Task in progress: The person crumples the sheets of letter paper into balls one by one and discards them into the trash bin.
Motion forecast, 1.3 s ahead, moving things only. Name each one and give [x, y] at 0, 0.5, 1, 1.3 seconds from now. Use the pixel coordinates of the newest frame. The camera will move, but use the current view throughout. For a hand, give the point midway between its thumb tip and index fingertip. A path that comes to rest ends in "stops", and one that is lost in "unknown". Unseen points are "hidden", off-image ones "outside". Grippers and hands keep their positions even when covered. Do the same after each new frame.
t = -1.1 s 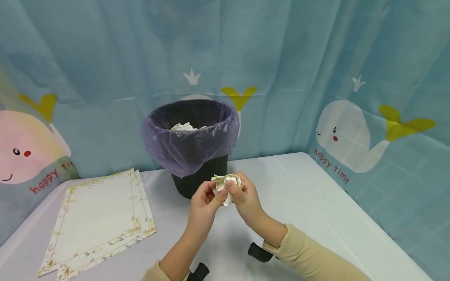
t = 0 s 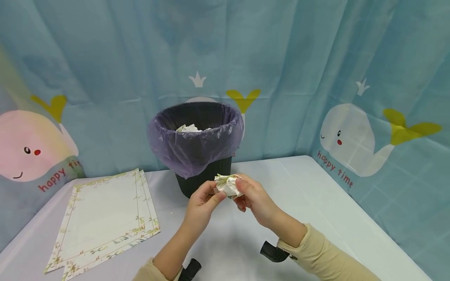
crumpled floral letter paper ball: [229, 186] [238, 184] [241, 165] [236, 93]
left hand: [221, 193] [157, 118] stops
right hand: [228, 184] [239, 182] [242, 161] [235, 90]

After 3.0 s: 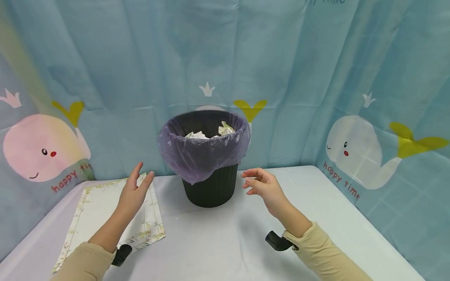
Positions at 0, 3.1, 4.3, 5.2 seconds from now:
floral-bordered letter paper: [105, 215] [111, 208] [171, 185] [207, 217]
left hand: [139, 167] [73, 218] unknown
right hand: [240, 179] [141, 207] [210, 179] [215, 185]

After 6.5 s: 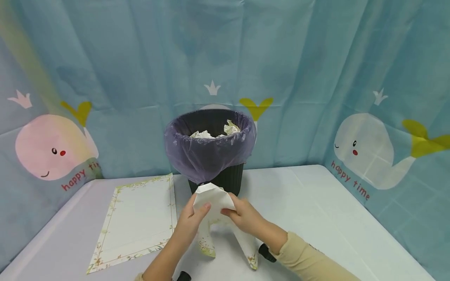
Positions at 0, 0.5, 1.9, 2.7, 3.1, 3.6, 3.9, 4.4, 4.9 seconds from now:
floral-bordered letter paper: [214, 209] [210, 222] [218, 218] [216, 216] [221, 217] [229, 187] [224, 187] [213, 195] [212, 203]
left hand: [204, 196] [207, 205] [221, 206] [204, 187] [201, 191] [225, 222] [223, 206] [203, 189] [206, 202]
right hand: [215, 209] [209, 221] [222, 196] [202, 216] [211, 208] [226, 179] [223, 184] [212, 199] [211, 211]

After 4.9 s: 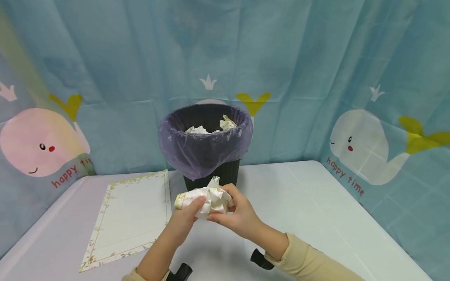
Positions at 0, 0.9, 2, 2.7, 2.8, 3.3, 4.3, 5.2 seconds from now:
floral-bordered letter paper: [207, 200] [206, 216] [219, 194] [219, 202] [220, 200] [220, 212] [215, 195] [213, 197]
left hand: [202, 199] [198, 198] [217, 201] [222, 211] [224, 212] [221, 217] [206, 200] [205, 199]
right hand: [207, 208] [195, 225] [211, 193] [205, 198] [205, 201] [211, 208] [212, 195] [211, 204]

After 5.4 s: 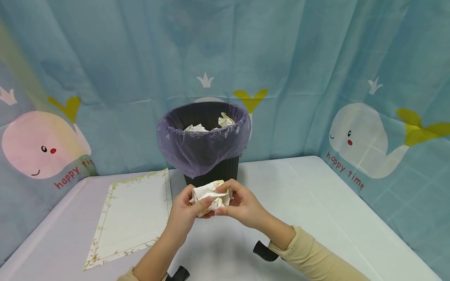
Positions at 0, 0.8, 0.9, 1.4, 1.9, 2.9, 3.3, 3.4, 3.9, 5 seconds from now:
floral-bordered letter paper: [212, 196] [212, 192] [214, 193] [218, 196] [216, 199] [222, 201] [222, 203] [223, 204] [223, 205] [218, 204]
left hand: [204, 200] [207, 198] [207, 199] [210, 198] [208, 201] [214, 202] [215, 206] [216, 209] [217, 209] [212, 197]
right hand: [211, 205] [215, 188] [216, 188] [218, 191] [217, 198] [223, 202] [220, 204] [221, 205] [221, 209] [219, 213]

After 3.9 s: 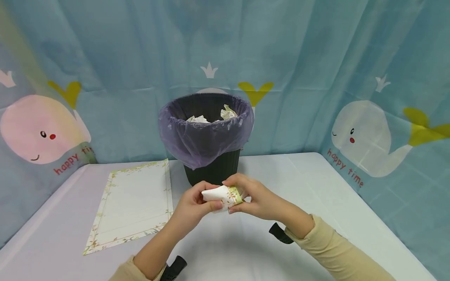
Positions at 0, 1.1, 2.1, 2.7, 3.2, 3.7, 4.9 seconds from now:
floral-bordered letter paper: [224, 197] [218, 195] [222, 190] [226, 179] [225, 180] [221, 194] [217, 193]
left hand: [217, 200] [212, 188] [216, 192] [215, 179] [216, 181] [211, 189] [211, 192]
right hand: [222, 200] [219, 204] [215, 199] [220, 186] [223, 184] [225, 198] [221, 195]

